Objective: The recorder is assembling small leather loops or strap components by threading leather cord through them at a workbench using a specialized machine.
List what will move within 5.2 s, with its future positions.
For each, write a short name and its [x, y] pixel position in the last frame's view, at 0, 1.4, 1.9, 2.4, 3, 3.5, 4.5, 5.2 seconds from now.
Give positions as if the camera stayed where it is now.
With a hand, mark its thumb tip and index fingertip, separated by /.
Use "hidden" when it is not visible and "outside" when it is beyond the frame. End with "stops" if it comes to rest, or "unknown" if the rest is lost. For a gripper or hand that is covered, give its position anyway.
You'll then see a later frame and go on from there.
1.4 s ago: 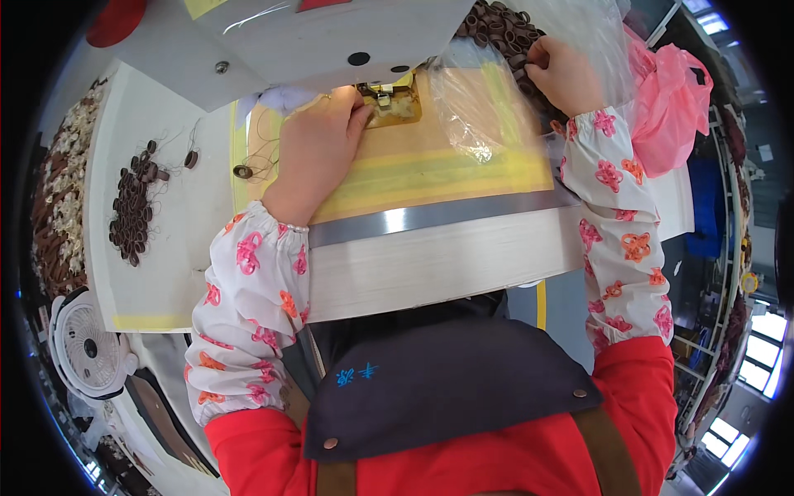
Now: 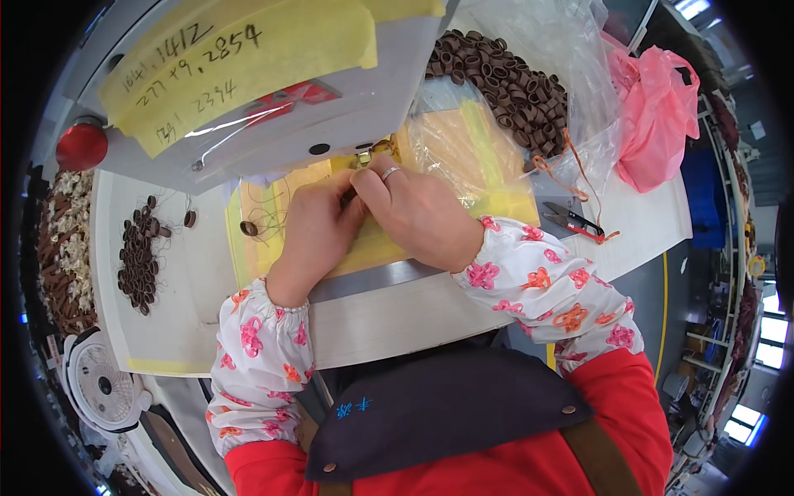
small brown leather loop: [351, 195] [362, 156] [363, 156] [359, 158] [369, 178] [376, 229] [367, 157] [363, 156]
left hand: [370, 197]/[362, 191] [356, 157]/[346, 159] [362, 159]/[346, 163] [348, 160]/[337, 166] [364, 197]/[369, 185] [364, 180]/[369, 172] [361, 158]/[348, 160] [355, 156]/[348, 158]
right hand: [378, 204]/[368, 181] [382, 149]/[389, 148] [383, 150]/[393, 145] [370, 152]/[378, 143] [376, 171]/[384, 159] [376, 238]/[377, 220] [378, 154]/[384, 146] [379, 153]/[390, 144]

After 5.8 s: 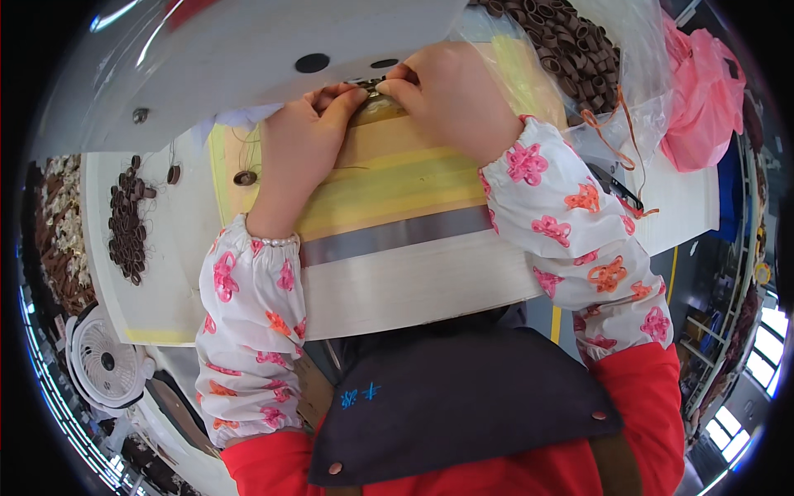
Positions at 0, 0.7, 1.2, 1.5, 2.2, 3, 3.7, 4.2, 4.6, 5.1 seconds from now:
small brown leather loop: [372, 91] [337, 124] [239, 180] stops
small brown leather loop: hidden hidden hidden [400, 106] [376, 114] [378, 107] [377, 88] stops
left hand: [361, 91]/[347, 101] [319, 135]/[298, 159] [353, 125]/[340, 86] [360, 107]/[341, 95] [381, 125]/[366, 117] [374, 117]/[362, 113] [364, 92]/[352, 94] [367, 87]/[353, 89] [357, 91]/[345, 97] [363, 91]/[349, 94]
right hand: [390, 85]/[399, 79] [485, 22]/[490, 14] [533, 7]/outside [410, 109]/[400, 94] [393, 130]/[376, 102] [393, 114]/[392, 98] [394, 86]/[397, 75] [396, 84]/[402, 80] [393, 84]/[400, 78] [392, 84]/[399, 74]

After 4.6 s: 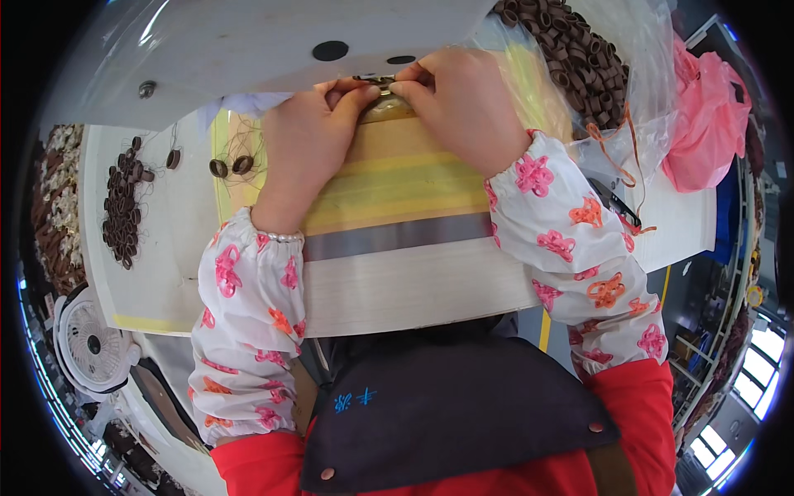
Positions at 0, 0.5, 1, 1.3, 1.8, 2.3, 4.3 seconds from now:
small brown leather loop: [385, 87] [389, 88] [385, 97] [418, 123] [391, 107] [390, 90] [343, 122]
left hand: [368, 88]/[356, 94] [375, 89]/[360, 91] [377, 131]/[378, 121] [391, 124]/[390, 115] [376, 119]/[379, 107] [375, 97]/[345, 127] [330, 150]/[311, 160]
right hand: [406, 85]/[413, 80] [404, 84]/[412, 75] [401, 101]/[416, 88] [407, 139]/[408, 126] [391, 108]/[404, 112] [409, 88]/[415, 84] [476, 35]/[486, 29]

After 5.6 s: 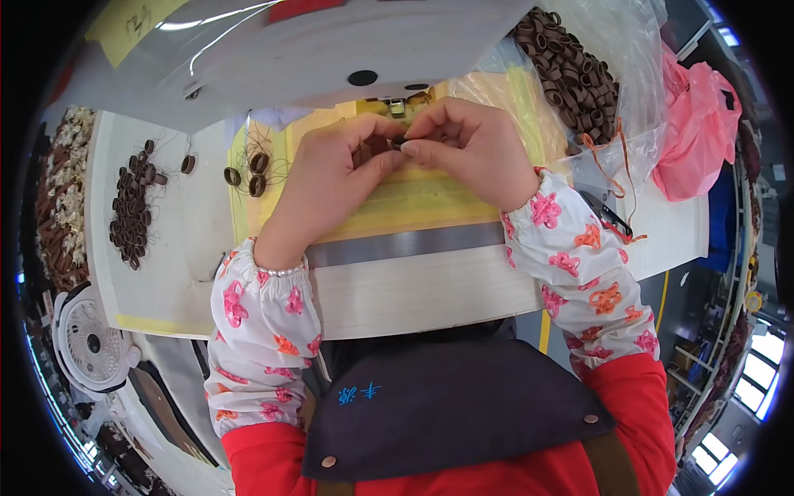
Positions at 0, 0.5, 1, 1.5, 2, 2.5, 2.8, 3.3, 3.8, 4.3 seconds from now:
small brown leather loop: [397, 143] [405, 136] [358, 157] [393, 126] [399, 110] [397, 107] [391, 106] [394, 105] [392, 108] [403, 204]
left hand: [396, 148]/[393, 135] [394, 147]/[391, 135] [391, 159]/[389, 151] [390, 136]/[380, 126] [386, 113]/[370, 110] [387, 107]/[376, 106] [381, 106]/[371, 107] [382, 108]/[368, 111] [391, 153]/[389, 143] [389, 146]/[392, 142]
right hand: [412, 147]/[417, 135] [416, 153]/[413, 122] [404, 172]/[386, 142] [408, 135]/[414, 121] [419, 106]/[423, 105] [415, 106]/[424, 99] [414, 103]/[428, 102] [411, 106]/[419, 99] [404, 122]/[420, 108] [407, 217]/[412, 205]

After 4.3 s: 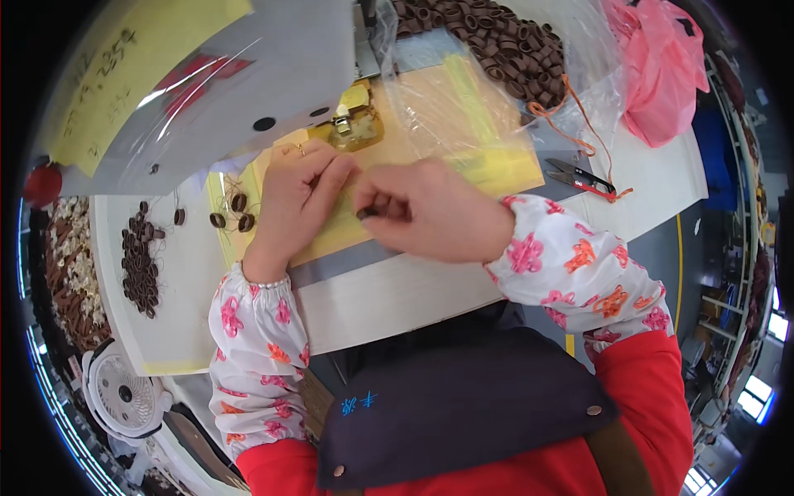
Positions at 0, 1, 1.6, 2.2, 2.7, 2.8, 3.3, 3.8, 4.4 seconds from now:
small brown leather loop: [367, 212] [346, 126] [348, 124] [347, 125] [324, 158] [280, 187] [237, 200] stops
small brown leather loop: hidden hidden hidden hidden hidden hidden hidden [435, 31] [335, 154]
left hand: [344, 162]/[348, 157] [340, 129]/[331, 136] [342, 126]/[329, 135] [338, 128]/[327, 142] [319, 177]/[306, 196] [266, 200]/[259, 215] [330, 145]/[317, 125] [328, 143]/[324, 139] [360, 155]/[350, 157]
right hand: [371, 223]/[373, 211] [364, 118]/[370, 115] [362, 118]/[372, 110] [360, 117]/[372, 112] [395, 68]/[404, 57] [426, 30]/[433, 20] [433, 23]/[431, 18] [440, 35]/[431, 21] [365, 166]/[361, 152]

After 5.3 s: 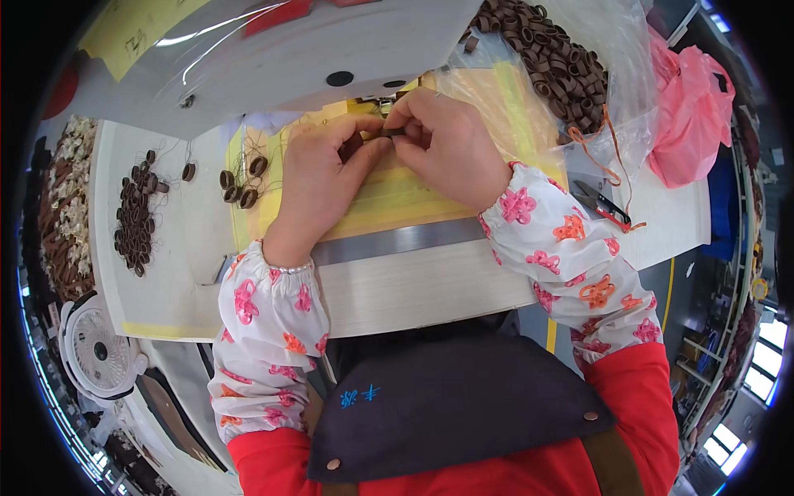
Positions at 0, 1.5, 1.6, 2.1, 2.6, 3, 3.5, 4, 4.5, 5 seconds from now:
small brown leather loop: [392, 131] [387, 106] [387, 105] [384, 105] [414, 152] [400, 128] [384, 112] stops
left hand: [382, 144]/[376, 134] [372, 107]/[362, 106] [373, 106]/[361, 106] [359, 109]/[353, 104] [389, 145]/[388, 134] [379, 135]/[383, 120] [376, 118]/[368, 111] [382, 110]/[363, 124] [379, 110]/[358, 130] [374, 108]/[356, 122]
right hand: [400, 138]/[398, 119] [399, 105]/[410, 94] [400, 103]/[410, 93] [401, 105]/[414, 97] [408, 170]/[407, 158] [403, 129]/[409, 119] [400, 111]/[406, 103] [405, 104]/[411, 102] stops

